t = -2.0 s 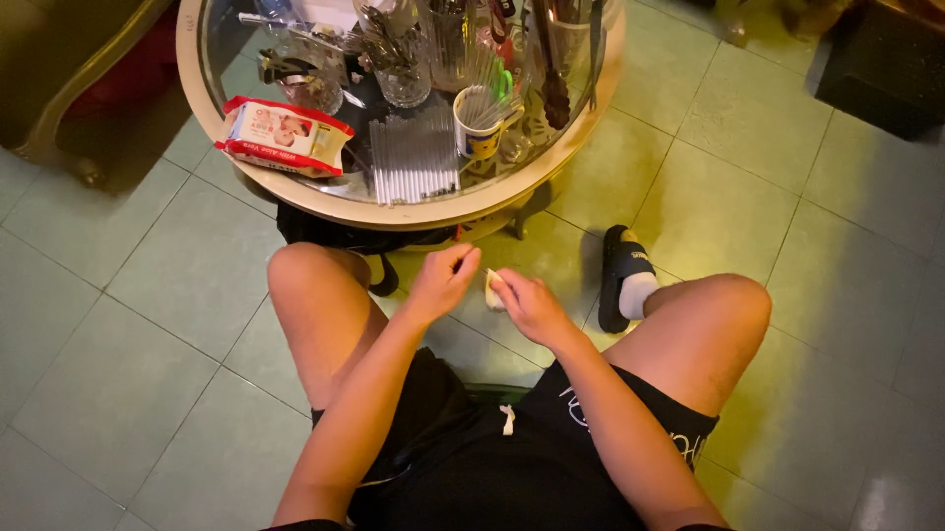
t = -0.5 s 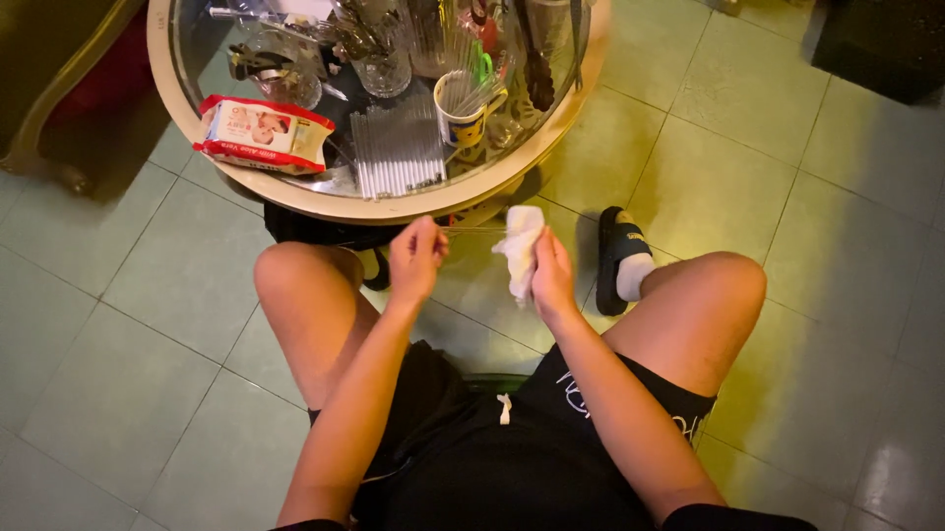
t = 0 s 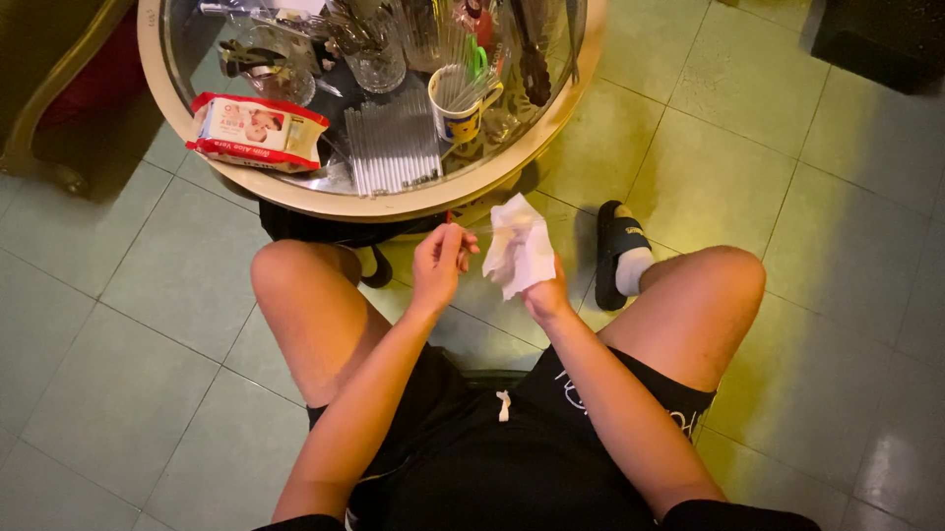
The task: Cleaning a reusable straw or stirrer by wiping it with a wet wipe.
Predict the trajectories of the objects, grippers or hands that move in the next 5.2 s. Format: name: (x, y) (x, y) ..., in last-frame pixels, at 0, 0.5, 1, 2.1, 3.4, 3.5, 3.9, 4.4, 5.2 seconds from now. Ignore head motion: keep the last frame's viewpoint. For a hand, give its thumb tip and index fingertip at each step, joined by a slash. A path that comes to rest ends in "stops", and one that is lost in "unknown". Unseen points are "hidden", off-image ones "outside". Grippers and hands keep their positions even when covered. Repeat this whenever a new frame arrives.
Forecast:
white wet wipe: (518, 246) (548, 231) (546, 227) (533, 224) (537, 201) (527, 207) (517, 221) (509, 212) (494, 229)
clear glass straw: (493, 245) (511, 265) (512, 258) (509, 258) (489, 219) (488, 218) (486, 239) (487, 253) (496, 234)
left hand: (453, 227)/(470, 242) (502, 268)/(500, 262) (501, 274)/(493, 270) (502, 282)/(494, 278) (452, 233)/(447, 233) (454, 234)/(448, 228) (470, 251)/(466, 247) (480, 269)/(477, 262) (465, 256)/(460, 243)
right hand: (532, 239)/(516, 223) (555, 214)/(549, 202) (572, 215)/(557, 208) (555, 216)/(548, 205) (557, 195)/(551, 184) (554, 196)/(538, 195) (547, 201)/(537, 192) (522, 208)/(519, 202) (510, 224)/(508, 214)

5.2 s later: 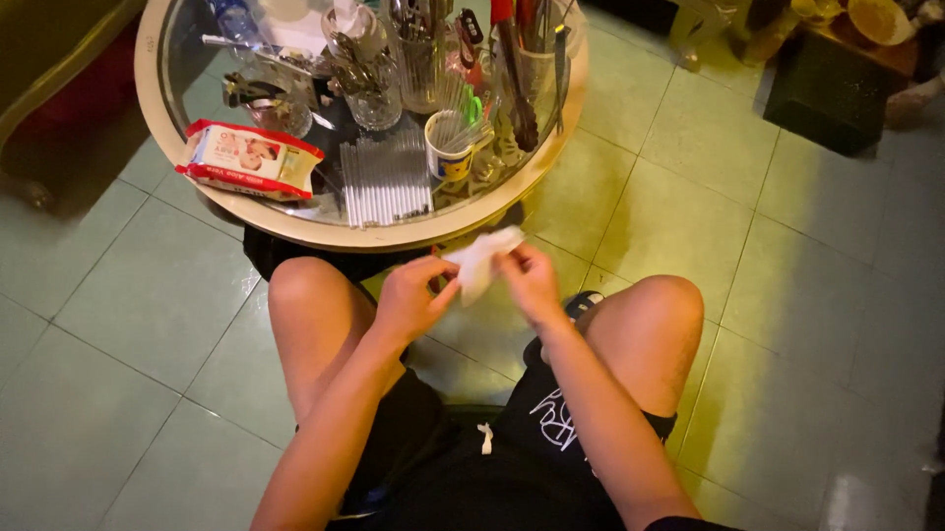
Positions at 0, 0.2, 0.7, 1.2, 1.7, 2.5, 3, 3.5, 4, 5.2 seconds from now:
white wet wipe: (481, 260) (526, 238) (481, 265) (463, 291) (475, 285) (463, 297) (457, 307) (455, 288) (476, 288) (474, 286)
red and white wet wipes pack: (250, 159) (250, 159) (250, 159) (250, 159) (250, 159) (250, 159) (263, 164) (227, 144) (216, 145) (216, 145)
clear glass straw: (486, 264) (488, 260) (481, 262) (452, 264) (450, 262) (460, 279) (458, 297) (460, 288) (470, 264) (460, 267)
left hand: (457, 284)/(453, 271) (460, 280)/(453, 269) (473, 290)/(469, 280) (430, 253)/(429, 246) (415, 245)/(407, 228) (373, 224)/(366, 210) (332, 223)/(332, 210) (284, 206)/(267, 195) (445, 255)/(450, 240) (439, 256)/(436, 253)
right hand: (497, 255)/(495, 246) (542, 234)/(540, 221) (491, 263)/(483, 256) (470, 283)/(462, 267) (478, 282)/(472, 269) (475, 294)/(469, 279) (476, 306)/(469, 291) (474, 298)/(468, 282) (483, 281)/(472, 272) (471, 284)/(470, 273)

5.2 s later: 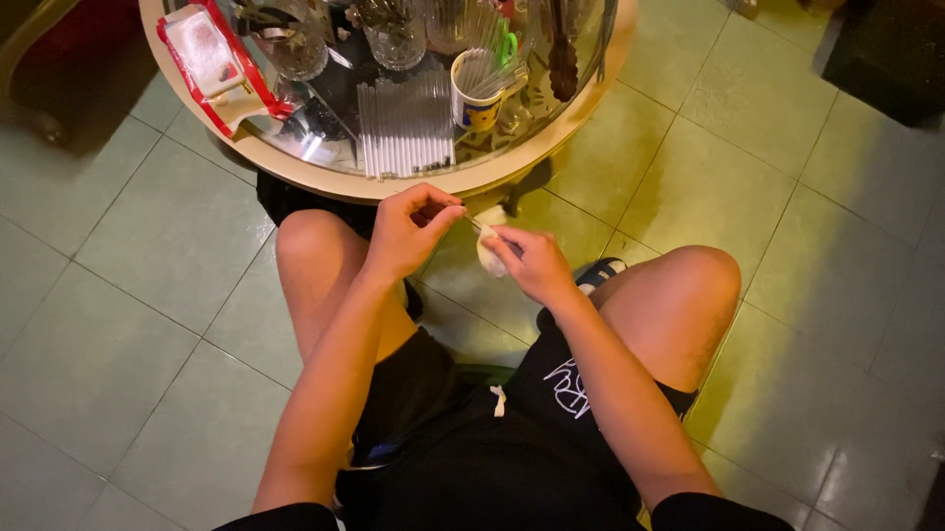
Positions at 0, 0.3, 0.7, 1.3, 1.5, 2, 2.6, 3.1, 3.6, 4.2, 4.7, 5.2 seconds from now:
white wet wipe: (492, 245) (485, 251) (509, 222) (533, 208) (564, 206) (545, 197) (529, 209) (521, 208) (526, 215) (509, 222) (480, 253) (470, 255)
clear glass straw: (478, 224) (482, 231) (463, 180) (518, 214) (522, 221) (518, 213) (515, 215) (524, 207) (517, 210) (531, 195) (469, 205) (464, 222)
left hand: (458, 210)/(454, 206) (474, 229)/(472, 223) (403, 175)/(403, 184) (489, 240)/(479, 229) (493, 246)/(482, 234) (486, 242)/(479, 228) (482, 237)/(477, 225) (482, 236)/(477, 224) (485, 234)/(479, 223) (491, 232)/(483, 226) (453, 197)/(461, 174) (461, 203)/(455, 190)
right hand: (489, 243)/(488, 231) (487, 244)/(478, 224) (545, 204)/(523, 200) (552, 191)/(545, 179) (579, 186)/(565, 177) (555, 191)/(553, 172) (533, 204)/(538, 179) (529, 208)/(531, 191) (543, 193)/(539, 187) (510, 213)/(504, 206) (486, 236)/(475, 238) (479, 240)/(472, 232)

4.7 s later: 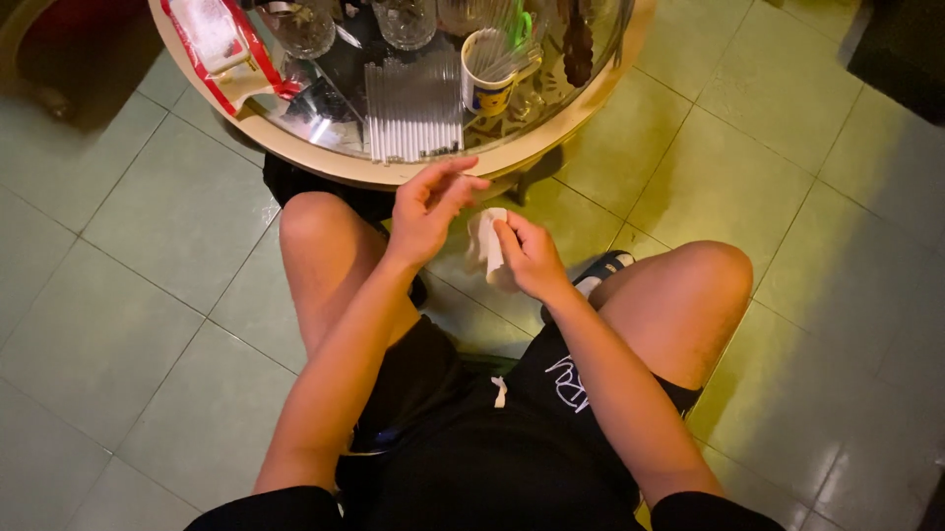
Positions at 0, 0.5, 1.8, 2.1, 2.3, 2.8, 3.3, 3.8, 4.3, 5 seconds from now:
white wet wipe: (489, 242) (478, 244) (489, 232) (494, 236) (494, 234) (492, 233) (524, 225) (508, 221) (535, 212) (575, 213)
clear glass straw: (478, 192) (473, 210) (357, 79) (365, 88) (370, 91) (372, 90) (374, 93) (368, 101) hidden hidden
left hand: (462, 183)/(471, 160) (471, 190)/(465, 176) (348, 94)/(338, 86) (355, 120)/(345, 91) (368, 128)/(350, 102) (381, 127)/(363, 122) (372, 129)/(357, 132) (376, 126)/(359, 131) (411, 101)/(399, 92) (542, 61)/(528, 44)
right hand: (496, 225)/(483, 226) (488, 229)/(481, 220) (503, 217)/(488, 218) (507, 214)/(493, 216) (508, 216)/(493, 217) (507, 216)/(493, 216) (529, 204)/(523, 193) (526, 208)/(521, 215) (588, 181)/(555, 174) (605, 187)/(579, 182)

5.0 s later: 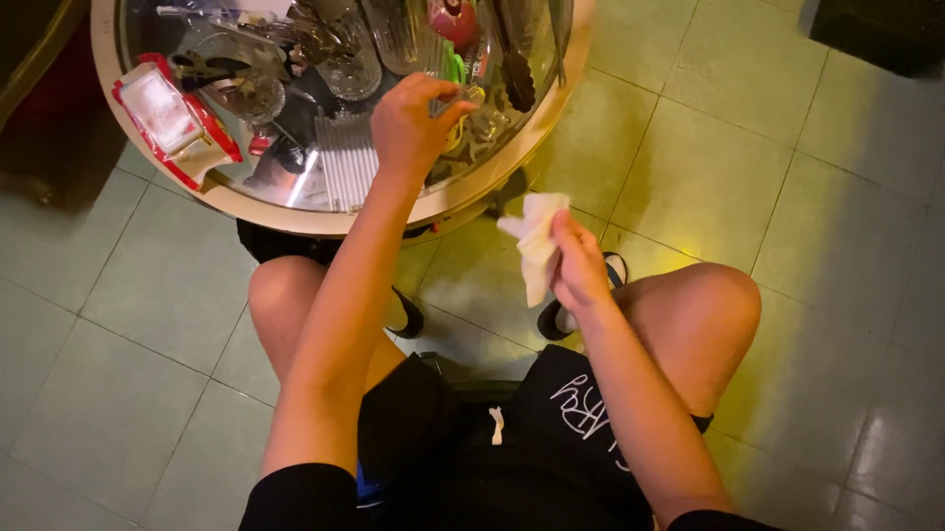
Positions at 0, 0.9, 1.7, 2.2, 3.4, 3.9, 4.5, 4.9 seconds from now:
white wet wipe: (537, 242) (448, 297) (465, 279) (457, 275) (497, 223) (532, 216) (493, 241) (502, 248)
clear glass straw: (467, 96) (441, 258) (430, 237) (437, 246) (486, 244) (492, 235) (477, 258) (467, 263)
left hand: (473, 104)/(455, 90) (429, 242)/(433, 229) (401, 227)/(401, 208) (418, 234)/(420, 232) (472, 267)/(477, 254) (468, 262)/(466, 247) (461, 271)/(457, 261) (439, 281)/(435, 271)
right hand: (562, 213)/(537, 210) (460, 278)/(447, 282) (461, 256)/(453, 264) (457, 262)/(450, 266) (525, 204)/(515, 198) (548, 195)/(546, 188) (505, 237)/(503, 230) (515, 227)/(515, 219)

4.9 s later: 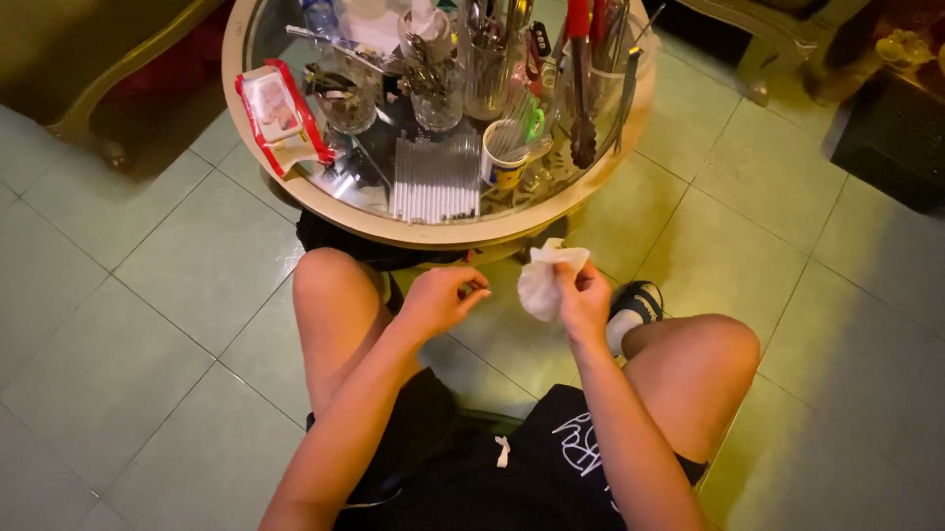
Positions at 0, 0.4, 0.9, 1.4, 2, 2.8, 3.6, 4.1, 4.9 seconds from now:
white wet wipe: (545, 280) (530, 287) (548, 264) (510, 286) (564, 267) (499, 321) (494, 299) (498, 290) (497, 300)
clear glass straw: (512, 286) (506, 288) (515, 283) (521, 279) (528, 275) (485, 264) (483, 261) stops
left hand: (487, 296)/(484, 286) (487, 302)/(484, 292) (492, 301)/(492, 292) (493, 298)/(495, 285) (498, 293)/(494, 280) (469, 255)/(475, 226) (452, 240)/(451, 222) (434, 233)/(438, 225) (445, 243)/(448, 233)
right hand: (561, 262)/(560, 257) (536, 283)/(535, 278) (562, 253)/(563, 245) (516, 280)/(516, 273) (575, 254)/(576, 244) (500, 295)/(493, 301) (515, 293)/(505, 277) (509, 288)/(503, 283) (507, 289)/(499, 286)

